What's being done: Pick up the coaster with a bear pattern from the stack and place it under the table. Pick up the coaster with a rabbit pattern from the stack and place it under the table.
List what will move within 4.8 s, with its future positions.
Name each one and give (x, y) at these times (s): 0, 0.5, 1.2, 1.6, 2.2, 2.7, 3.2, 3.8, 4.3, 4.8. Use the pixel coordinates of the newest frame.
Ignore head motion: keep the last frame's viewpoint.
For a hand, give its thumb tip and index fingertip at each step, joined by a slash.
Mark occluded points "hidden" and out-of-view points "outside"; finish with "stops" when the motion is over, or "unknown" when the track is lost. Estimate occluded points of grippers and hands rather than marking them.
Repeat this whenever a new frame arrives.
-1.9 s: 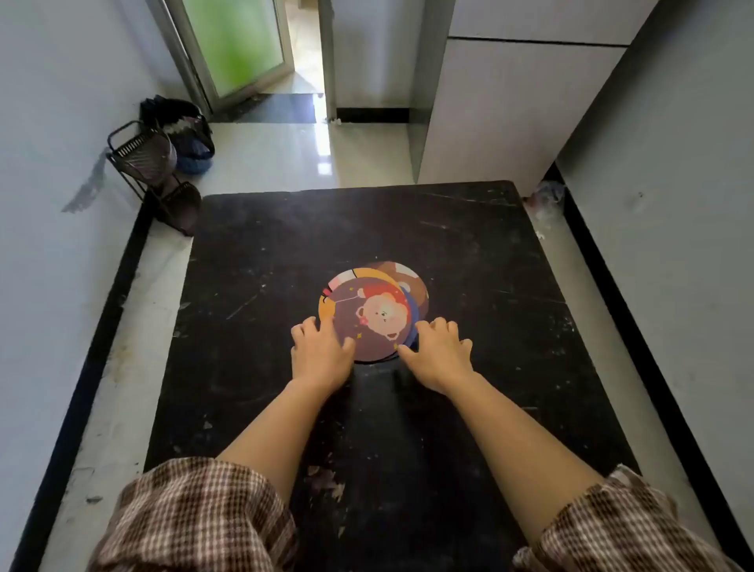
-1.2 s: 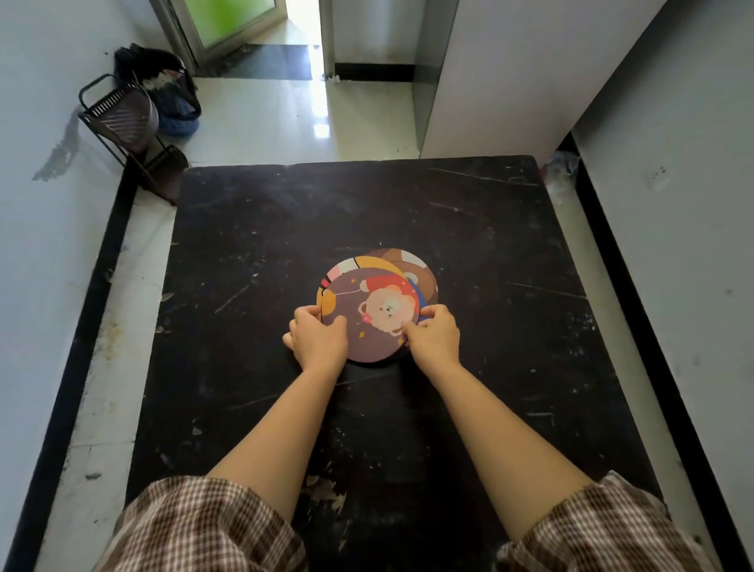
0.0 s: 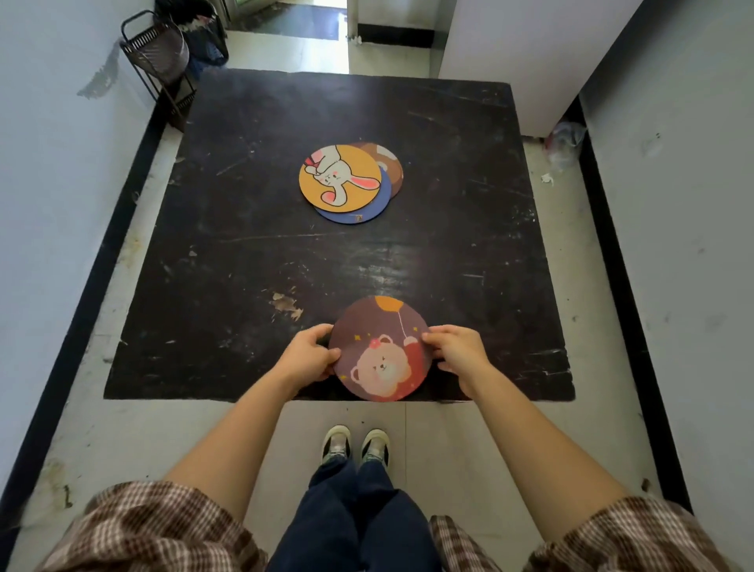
purple coaster with pink bear and balloon: (381, 348) (361, 345) stops
left hand: (337, 349)/(347, 335) (313, 345)/(308, 323) (309, 348)/(307, 326) (323, 343)/(316, 317) (457, 313)/(450, 293) (582, 312)/(559, 297) (563, 227)/(543, 224) (471, 184)/(447, 186) (404, 184)/(378, 195) (370, 177)/(340, 197)
right hand: (422, 337)/(423, 332) (399, 364)/(401, 373) (394, 366)/(400, 378) (391, 361)/(405, 369) (499, 332)/(508, 335) (635, 326)/(634, 309) (597, 237)/(590, 222) (496, 167)/(484, 154) (417, 153)/(401, 144) (356, 151)/(348, 148)

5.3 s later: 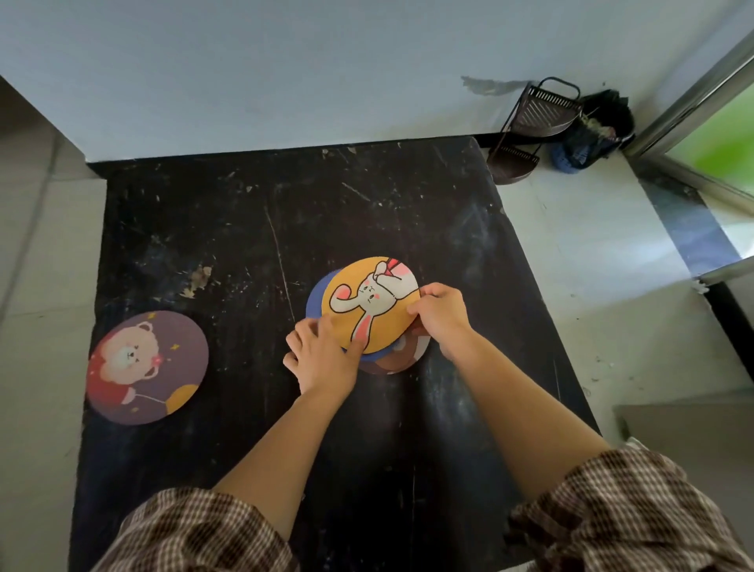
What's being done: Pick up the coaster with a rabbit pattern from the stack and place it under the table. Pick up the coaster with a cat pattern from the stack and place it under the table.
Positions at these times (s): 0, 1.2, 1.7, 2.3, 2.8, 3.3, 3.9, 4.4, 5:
yellow rabbit coaster: (370, 304) (397, 506) (403, 525) (400, 529) stops
left hand: (360, 326)/(328, 320) (345, 533)/(327, 500) (349, 546)/(346, 506) (345, 544)/(336, 506) (341, 545)/(329, 500) (416, 511)/(397, 461) (589, 437)/(555, 403) (608, 362)/(571, 341) (515, 302)/(482, 295)
right hand: (413, 311)/(409, 303) (456, 516)/(456, 521) (463, 544)/(464, 561) (457, 544)/outside (456, 542)/(461, 544) (488, 511)/(496, 496) (642, 443)/(637, 410) (645, 361)/(635, 331) (548, 282)/(530, 259)

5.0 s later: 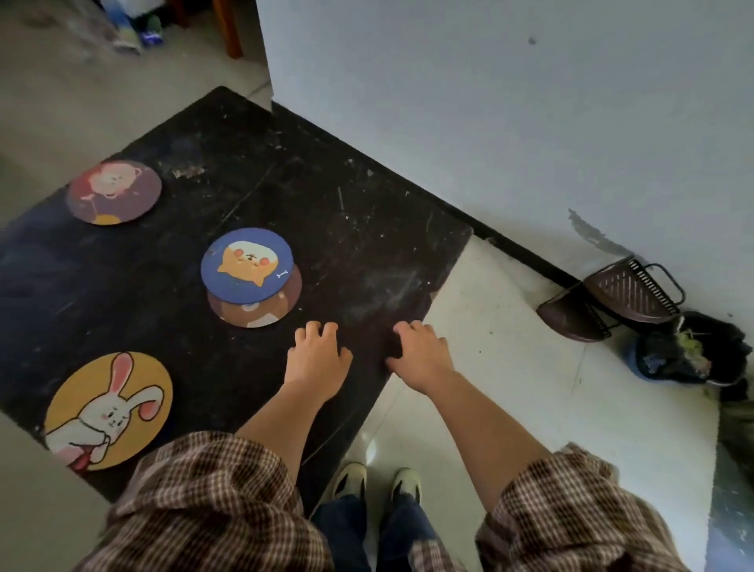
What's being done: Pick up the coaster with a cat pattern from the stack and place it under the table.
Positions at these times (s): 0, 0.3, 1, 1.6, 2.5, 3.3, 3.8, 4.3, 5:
blue coaster with orange cat face: (247, 265) (247, 265) (247, 265) (246, 265) (323, 274) (359, 323) (362, 326) stops
left hand: (345, 345)/(332, 322) (332, 310)/(315, 293) (294, 285)/(269, 284) (237, 282)/(207, 295) (325, 303)/(296, 304) (338, 354)/(325, 359) (345, 360)/(325, 359) (346, 361)/(323, 361) (345, 360)/(316, 361)
right hand: (387, 354)/(394, 328) (370, 311)/(371, 286) (324, 265)/(314, 246) (265, 250)/(270, 233) (359, 274)/(346, 269) (389, 300)/(401, 300) (395, 306)/(409, 301) (390, 306)/(407, 307) (389, 306)/(397, 303)

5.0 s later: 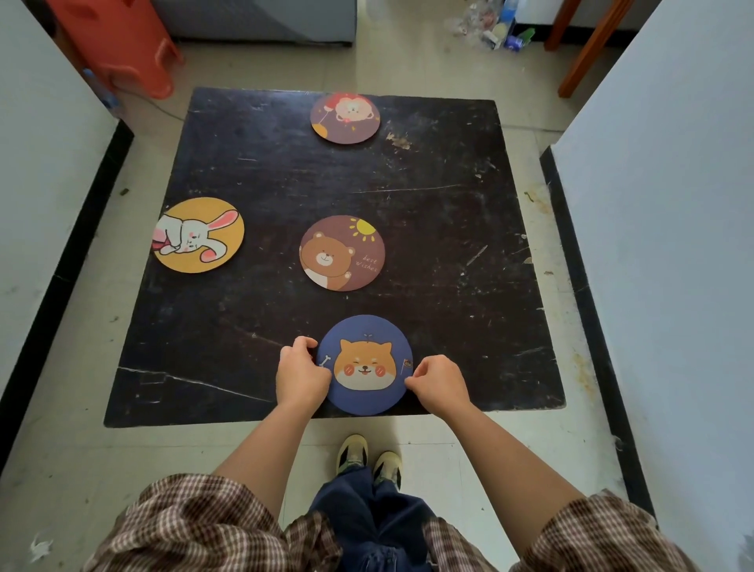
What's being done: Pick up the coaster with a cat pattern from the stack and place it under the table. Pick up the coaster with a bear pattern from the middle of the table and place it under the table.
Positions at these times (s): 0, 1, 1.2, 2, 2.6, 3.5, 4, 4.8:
brown coaster with bear and sun: (342, 252) (342, 252) (342, 252) (342, 252) (342, 252) (350, 243) (366, 235) (454, 220)
left hand: (327, 367)/(313, 343) (492, 325)/(472, 310) (519, 321)/(498, 308) (453, 265)/(430, 264) (410, 252)/(387, 265) (346, 270)/(336, 290) (379, 252)/(379, 255) (456, 246)/(453, 252)
right hand: (406, 376)/(412, 382) (531, 325)/(537, 322) (556, 315)/(557, 310) (473, 240)/(464, 230) (400, 211)/(381, 201) (367, 216)/(343, 212) (382, 210)/(374, 211) (443, 187)/(428, 196)

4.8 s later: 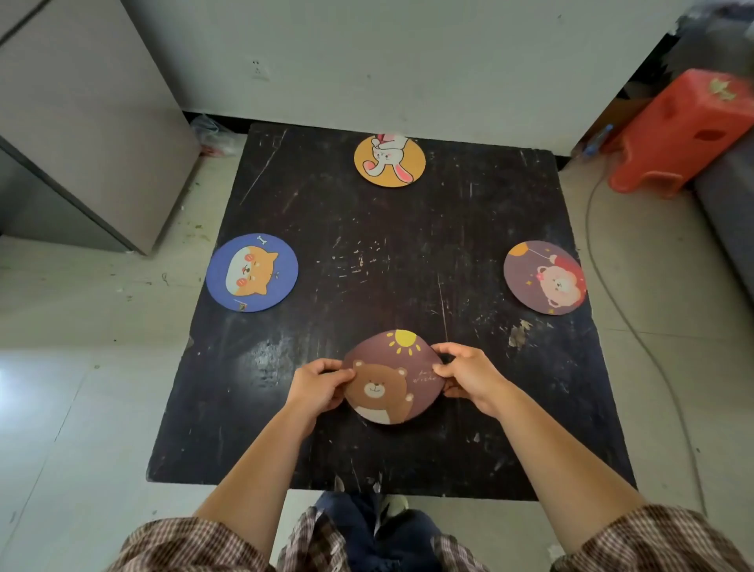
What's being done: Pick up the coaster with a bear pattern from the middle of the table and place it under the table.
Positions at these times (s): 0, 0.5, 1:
brown coaster with bear and sun: (392, 376) (409, 434) (410, 441)
left hand: (354, 371)/(349, 368) (369, 440)/(362, 439) (368, 446)/(359, 442)
right hand: (437, 367)/(426, 349) (449, 423)/(451, 408) (456, 435)/(455, 421)

